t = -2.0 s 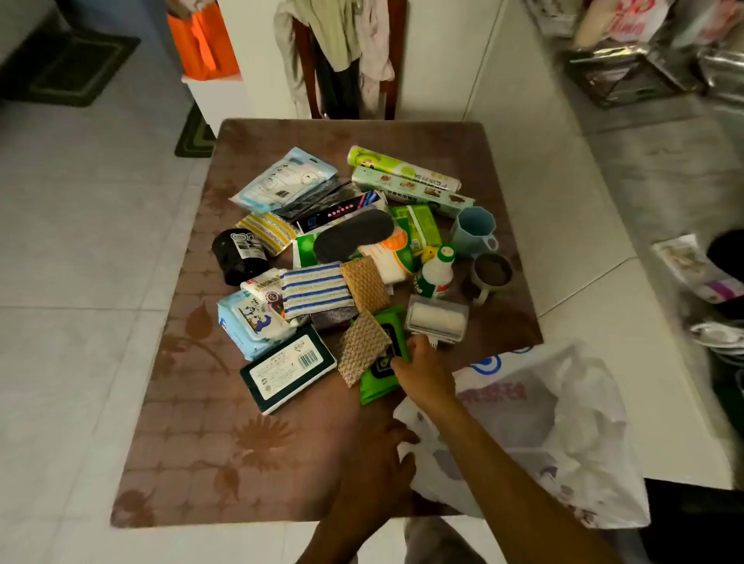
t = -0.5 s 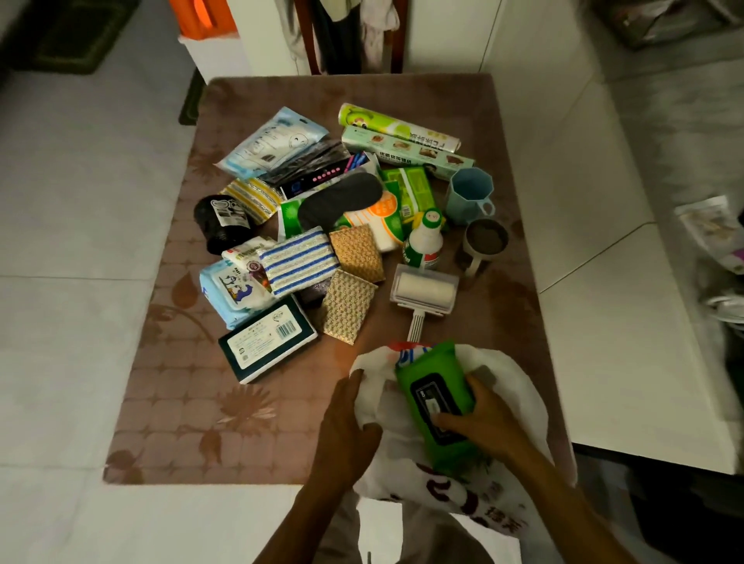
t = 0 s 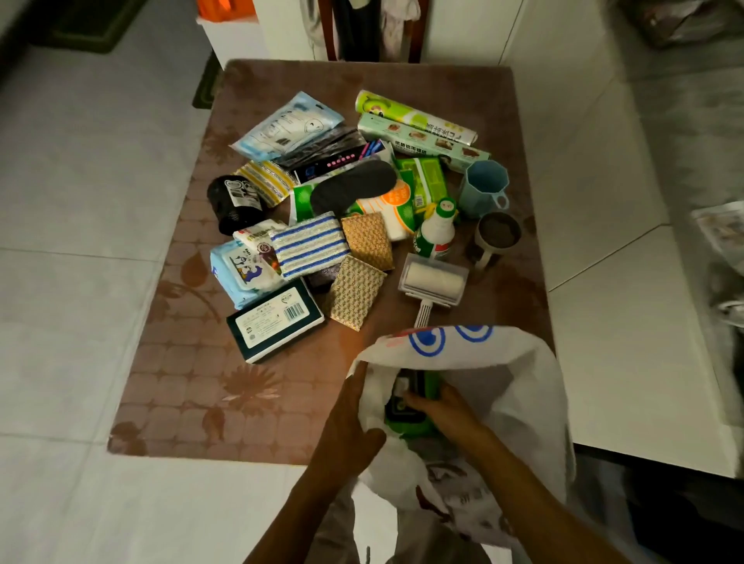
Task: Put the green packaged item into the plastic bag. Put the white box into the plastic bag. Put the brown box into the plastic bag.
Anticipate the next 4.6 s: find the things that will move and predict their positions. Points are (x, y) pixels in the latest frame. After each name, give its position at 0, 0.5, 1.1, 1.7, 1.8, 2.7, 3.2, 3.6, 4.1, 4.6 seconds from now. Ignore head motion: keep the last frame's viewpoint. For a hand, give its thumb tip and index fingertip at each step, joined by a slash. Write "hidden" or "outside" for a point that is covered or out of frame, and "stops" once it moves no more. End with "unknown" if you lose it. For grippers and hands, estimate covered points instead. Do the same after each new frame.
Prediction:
white plastic bag: (471, 424) (451, 411) (445, 437) (458, 421) (454, 399) (435, 406) (439, 401) (455, 387) (449, 389) (453, 395)
green wipes pack with black lid: (413, 399) (403, 377) stops
white lint roller in clear case: (434, 281) (432, 276) (452, 280) (476, 397) (467, 373) (474, 353) (479, 338) stops
tan woven sponge: (356, 293) (356, 293) (356, 293) (356, 293) (356, 293) (354, 310) (452, 321) (445, 382) stops
left hand: (390, 423)/(371, 368) (371, 417)/(374, 354) (373, 415)/(373, 356) (359, 404)/(358, 336) (356, 407)/(359, 337) (352, 410)/(362, 359) (396, 355)/(370, 330) (359, 366)/(347, 305) (329, 322)/(306, 289) (442, 460)/(467, 420)
right hand: (401, 394)/(409, 379) (416, 299)/(425, 305) (436, 315)/(437, 305) (472, 427)/(477, 427) (458, 398)/(461, 398) (377, 300)/(365, 277) (455, 327)/(459, 329) (495, 387)/(511, 348) (465, 382)/(463, 354) (446, 407)/(465, 428)

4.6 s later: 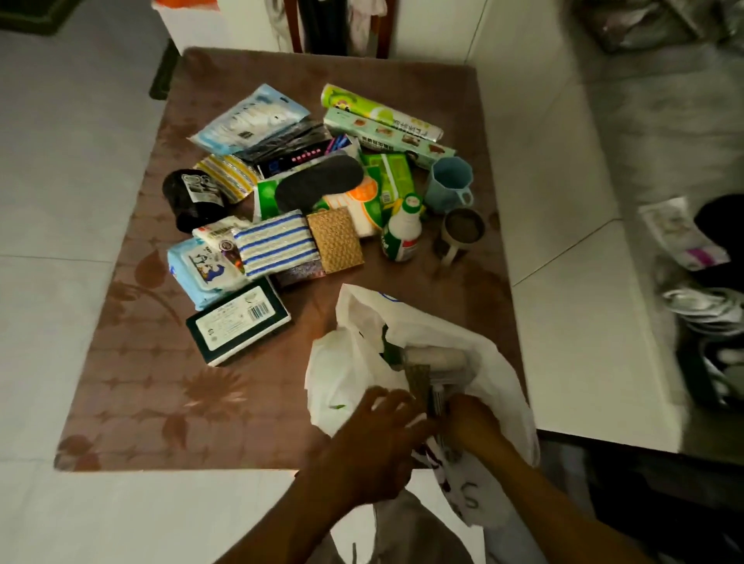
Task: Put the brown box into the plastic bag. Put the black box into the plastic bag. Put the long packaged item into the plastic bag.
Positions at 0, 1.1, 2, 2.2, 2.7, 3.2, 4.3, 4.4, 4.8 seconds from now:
white plastic bag: (421, 390) (417, 373) (466, 349) (471, 352) (449, 374) (439, 379) (405, 366) (411, 359) (402, 327)
black box with white label: (238, 320) (242, 316) (494, 356) (502, 377) (484, 394) (487, 366) (443, 345) stops
left hand: (411, 454)/(434, 413) (260, 344)/(230, 291) (526, 380)/(472, 316) (502, 429)/(491, 345) (477, 392)/(471, 366) (434, 417)/(434, 378) (352, 323)/(354, 299) (353, 313)/(360, 296) (347, 246)/(352, 242)
right hand: (415, 402)/(433, 421) (445, 374)/(441, 369) (586, 343)/(580, 339) (586, 345)/(583, 338) (488, 428)/(463, 379) (483, 391)/(485, 327) (431, 268)/(429, 265) (439, 224)/(436, 221) (427, 144)/(432, 131)

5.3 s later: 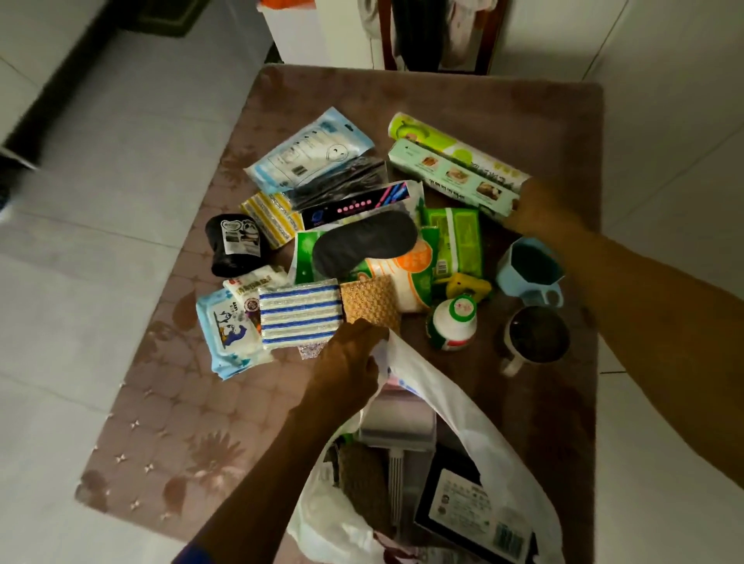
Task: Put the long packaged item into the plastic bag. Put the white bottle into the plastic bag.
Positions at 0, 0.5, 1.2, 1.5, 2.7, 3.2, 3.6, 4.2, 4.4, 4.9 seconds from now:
white plastic bag: (418, 465) (408, 503) (392, 508) outside (392, 552) outside outside (390, 549) outside outside
long pale green cling film box: (453, 181) (555, 234) (445, 548) (392, 518) outside (341, 544) (349, 508) (377, 499) stops
left hand: (369, 358)/(382, 335) (316, 395)/(331, 392) (332, 474)/(327, 428) (303, 471)/(311, 482) outside/(229, 504) (200, 541)/(229, 493) outside/(205, 485) outside/(242, 474) (201, 551)/(249, 460) (232, 480)/(247, 414)
right hand: (499, 224)/(519, 197) (522, 389)/(540, 353) (411, 504)/(446, 441) (470, 514)/(477, 462) (517, 487)/(530, 429) (387, 544)/(405, 487) (418, 522)/(442, 456) outside outside (481, 557)/(497, 464)

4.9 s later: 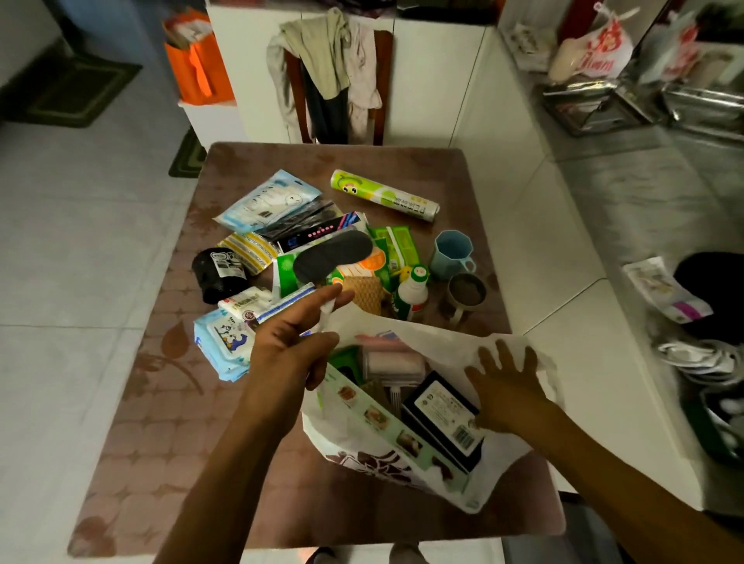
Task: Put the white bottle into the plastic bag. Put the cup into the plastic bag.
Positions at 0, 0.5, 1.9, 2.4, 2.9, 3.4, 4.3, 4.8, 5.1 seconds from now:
white plastic bag: (424, 407) (428, 369) (395, 341) (427, 351) (388, 378) (396, 387) (448, 368) (444, 381) (446, 383)
green and white cling film roll: (385, 194) (385, 194) (378, 202) (413, 169) (482, 324) (425, 380) (432, 408) stops
white bottle with green cap: (412, 292) (412, 292) (412, 292) (412, 292) (412, 292) (412, 292) (446, 276) (431, 332) (397, 336)
left hand: (329, 342)/(339, 291) (354, 273)/(355, 254) (338, 274)/(345, 273) (334, 287)/(330, 276) (310, 326)/(318, 269) (296, 348)/(302, 286) (331, 294)/(346, 297) (346, 298)/(363, 291) (358, 319)/(374, 316)
right hand: (472, 418)/(465, 361) (432, 231)/(435, 236) (412, 238)/(418, 217) (424, 161)/(446, 151) (451, 333)/(470, 271) (402, 389)/(396, 341) (460, 269)/(475, 259) (431, 348)/(442, 334) (417, 347)/(422, 339)

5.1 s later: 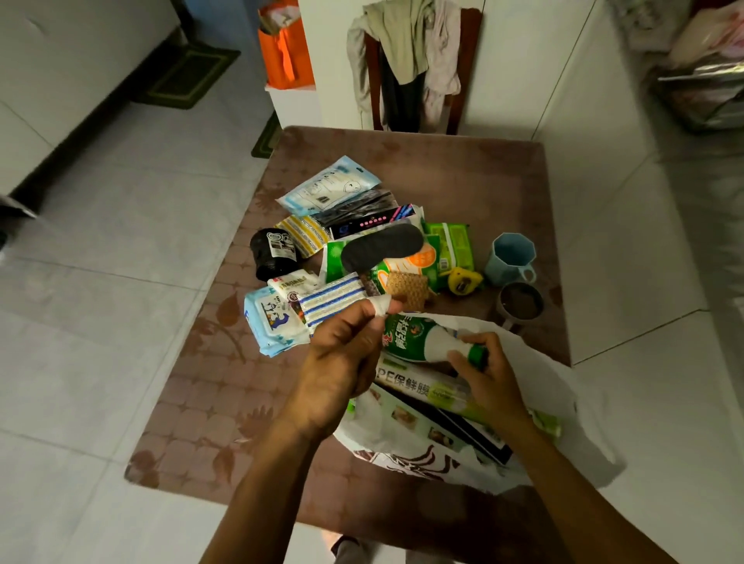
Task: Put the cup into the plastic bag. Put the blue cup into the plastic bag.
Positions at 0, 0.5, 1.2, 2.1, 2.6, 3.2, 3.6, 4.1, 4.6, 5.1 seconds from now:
white plastic bag: (465, 407) (471, 418) (469, 417) (432, 406) (450, 405) (449, 396) (466, 400) (460, 405) (468, 415) (460, 404)
white bottle with green cap: (428, 342) (415, 361) (416, 348) stops
metal cup with beige handle: (518, 305) (518, 305) (525, 317) (454, 380) (457, 364) (485, 365) stops
blue plastic cup: (510, 259) (510, 259) (510, 259) (510, 259) (510, 259) (510, 259) (510, 259) (506, 266) (426, 382) (356, 356)
left hand: (380, 321)/(397, 320) (392, 318)/(417, 313) (383, 327)/(397, 332) (481, 433)/(466, 376) (469, 397)/(464, 394) (466, 337)/(468, 348) (445, 355)/(436, 338) (309, 370)/(315, 387) (352, 358)/(379, 361) (308, 373)/(336, 368)
right hand: (450, 357)/(457, 348) (443, 388)/(432, 369) (506, 334)/(512, 332) (473, 418)/(458, 398) (534, 354)/(544, 371) (525, 343)/(535, 363) (509, 292)/(526, 309) (497, 280)/(499, 277) (450, 370)/(442, 366) (361, 361)/(371, 360)

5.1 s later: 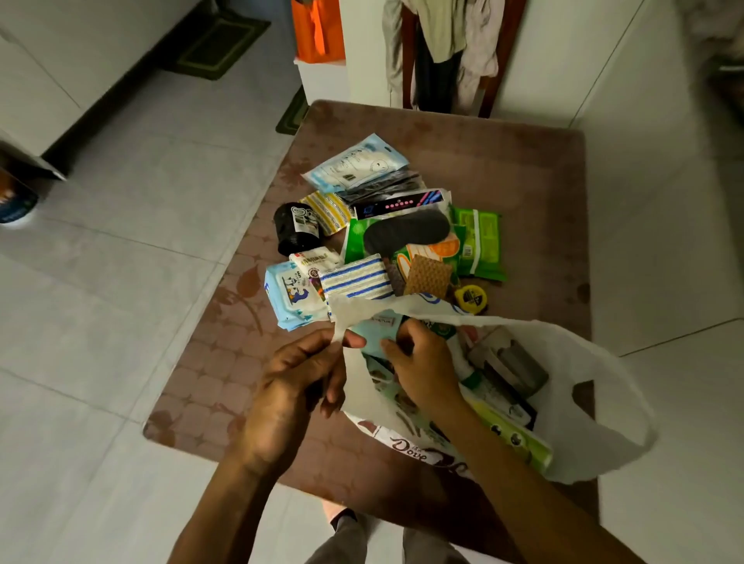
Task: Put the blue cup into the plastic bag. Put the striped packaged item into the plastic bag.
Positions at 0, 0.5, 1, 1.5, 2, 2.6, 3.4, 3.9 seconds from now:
white plastic bag: (488, 390) (479, 375) (483, 364) (491, 380) (472, 375) (483, 381) (467, 381) (490, 400)
blue plastic cup: (380, 334) (404, 334) stops
yellow tape measure: (471, 299) (472, 295) (494, 252) (491, 371) (492, 388) stops
orange-brown woven sponge: (428, 278) (428, 278) (428, 278) (428, 278) (422, 275) (493, 379) (447, 411) (447, 411)
blue and white striped sponge: (356, 284) (356, 284) (356, 284) (356, 284) (356, 284) (356, 284) (370, 286) (404, 290)
left hand: (335, 345)/(362, 343) (367, 314)/(386, 320) (385, 315)/(407, 321) (401, 332)/(431, 321) (388, 313)/(413, 311) (392, 355)/(411, 339) (364, 305)/(350, 269) (424, 313)/(422, 286)
right hand: (382, 340)/(392, 341) (465, 286)/(469, 279) (476, 272)/(485, 246) (492, 370)/(492, 358) (420, 279)/(425, 264) (514, 399)/(509, 373) (498, 390)/(494, 384) (479, 365)/(484, 302)

